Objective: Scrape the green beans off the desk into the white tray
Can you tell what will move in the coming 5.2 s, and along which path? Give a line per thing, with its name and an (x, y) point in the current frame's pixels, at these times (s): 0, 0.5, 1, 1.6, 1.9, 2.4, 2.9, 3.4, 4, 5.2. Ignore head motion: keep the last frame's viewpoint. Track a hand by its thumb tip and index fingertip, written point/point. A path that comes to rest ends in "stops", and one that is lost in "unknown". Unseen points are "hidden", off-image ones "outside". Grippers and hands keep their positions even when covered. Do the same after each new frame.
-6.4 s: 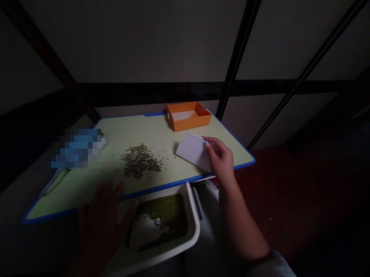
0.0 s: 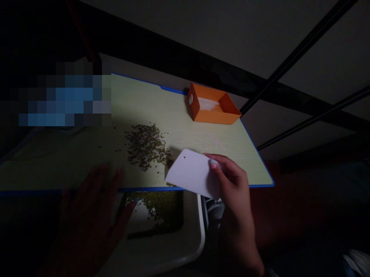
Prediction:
white plastic scraper: (194, 173) (206, 165) (191, 160) (205, 156) (216, 159) (211, 159) (207, 158) (200, 157) (208, 167) (201, 164)
right hand: (211, 163)/(205, 159) (226, 161)/(225, 153) (211, 155)/(209, 148) (225, 152)/(223, 146) (233, 152)/(231, 148) (229, 153)/(226, 148) (223, 150)/(220, 146) (218, 150)/(213, 144) (226, 160)/(224, 155) (219, 157)/(216, 152)

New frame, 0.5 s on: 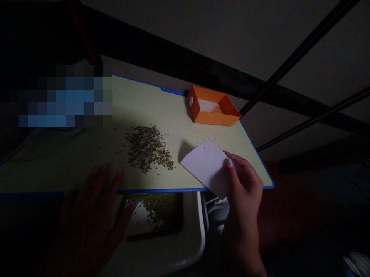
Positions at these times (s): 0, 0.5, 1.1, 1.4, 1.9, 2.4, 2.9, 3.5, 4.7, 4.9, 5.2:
white plastic scraper: (207, 167) (192, 162) (205, 158) (216, 161) (211, 161) (207, 160) (200, 159) (208, 168) (201, 166) stops
right hand: (227, 163)/(225, 155) (212, 157)/(209, 150) (226, 154)/(223, 147) (234, 154)/(231, 149) (229, 155)/(227, 150) (224, 152)/(221, 148) (218, 152)/(214, 146) (227, 162)/(225, 157) (220, 159)/(216, 154) (220, 159)/(217, 154) (222, 159)/(219, 154)

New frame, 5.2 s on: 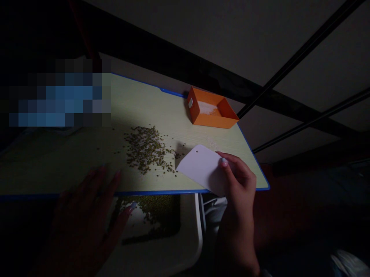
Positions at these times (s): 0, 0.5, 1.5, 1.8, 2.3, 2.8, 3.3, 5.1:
white plastic scraper: (203, 168) (201, 170) (196, 173) (190, 176) (205, 170) (193, 181) (203, 147) (201, 122)
right hand: (222, 161)/(219, 157) (219, 163)/(216, 158) (214, 165)/(211, 160) (210, 166)/(206, 163) (225, 167)/(224, 161) (210, 193)/(201, 185) (216, 155)/(210, 145) (212, 122)/(207, 118)

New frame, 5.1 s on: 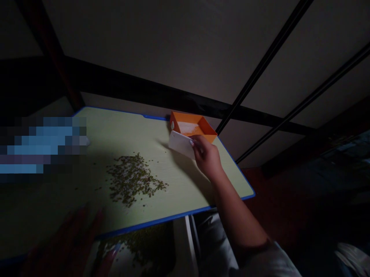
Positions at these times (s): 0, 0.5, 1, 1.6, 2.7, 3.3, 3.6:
white plastic scraper: (182, 145) (171, 157) (182, 176) (191, 198) (213, 191) (201, 194) (199, 193)
right hand: (192, 144)/(188, 141) (181, 157)/(177, 159) (194, 181)/(186, 179) (208, 194)/(204, 182) (232, 188)/(230, 179) (218, 192)/(215, 183) (216, 190)/(213, 181)

